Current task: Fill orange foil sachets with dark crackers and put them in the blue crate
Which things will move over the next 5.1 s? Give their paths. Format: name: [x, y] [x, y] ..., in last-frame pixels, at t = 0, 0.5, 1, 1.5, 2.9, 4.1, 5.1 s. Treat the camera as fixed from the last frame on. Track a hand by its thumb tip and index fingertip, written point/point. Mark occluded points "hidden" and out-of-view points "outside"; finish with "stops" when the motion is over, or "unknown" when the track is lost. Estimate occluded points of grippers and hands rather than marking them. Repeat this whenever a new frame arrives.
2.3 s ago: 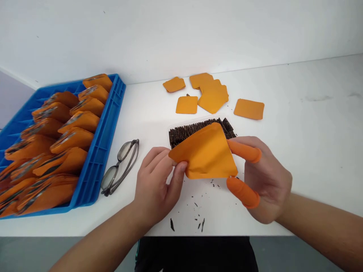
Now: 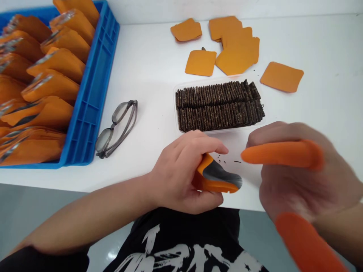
orange foil sachet: [214, 175] [206, 177] [210, 186] [210, 206] [204, 173] [212, 186] [214, 196]
left hand: [211, 178]/[231, 157] [201, 189]/[227, 129] [207, 216]/[267, 180] [208, 233]/[225, 206] [198, 184]/[232, 175] [206, 195]/[244, 179] [214, 202]/[245, 190]

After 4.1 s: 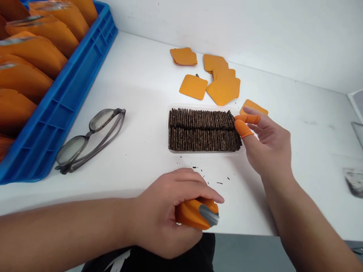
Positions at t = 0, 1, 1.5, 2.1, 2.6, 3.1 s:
orange foil sachet: [197, 214] [199, 224] [199, 227] stops
dark cracker: [233, 120] [232, 122] [237, 126] [229, 125] [231, 125] [234, 123]
left hand: [191, 223]/[228, 208] [198, 231]/[229, 219] [200, 229]/[229, 219] [203, 232]/[229, 219] [203, 233]/[227, 214] [200, 232]/[228, 215]
right hand: [238, 125]/[236, 119] [234, 124]/[234, 123] [243, 128]/[240, 126] [229, 131]/[230, 123] [232, 130]/[234, 122] [237, 124]/[239, 118]

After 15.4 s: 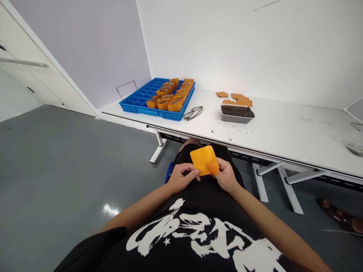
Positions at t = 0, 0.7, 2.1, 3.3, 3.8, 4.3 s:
orange foil sachet: [204, 160] [207, 160] [202, 162] [210, 165] [206, 161] [208, 169]
left hand: [200, 170]/[197, 177] [202, 167]/[195, 175] [192, 156]/[192, 158] [210, 172]/[213, 160] [204, 170]/[211, 152] [208, 175]/[214, 162]
right hand: [206, 165]/[205, 167] [212, 165]/[211, 171] [208, 162]/[210, 155] [215, 169]/[220, 164] [211, 174]/[211, 165] [219, 170]/[211, 173]

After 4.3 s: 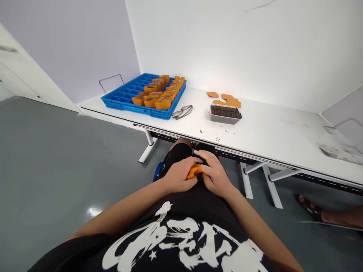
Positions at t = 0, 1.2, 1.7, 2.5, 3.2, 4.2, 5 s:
orange foil sachet: [194, 171] [193, 163] [192, 166] [188, 163] [188, 160] [191, 163] [192, 166]
left hand: [194, 177]/[201, 164] [193, 159]/[197, 155] [198, 172]/[200, 157] [193, 163]/[194, 163] [191, 162]/[191, 157] [194, 165]/[194, 160] [196, 169]/[194, 161]
right hand: [205, 172]/[198, 174] [191, 169]/[185, 168] [190, 176]/[188, 172] [202, 167]/[192, 165] [203, 163]/[194, 162] [199, 167]/[189, 162] [203, 170]/[193, 165]

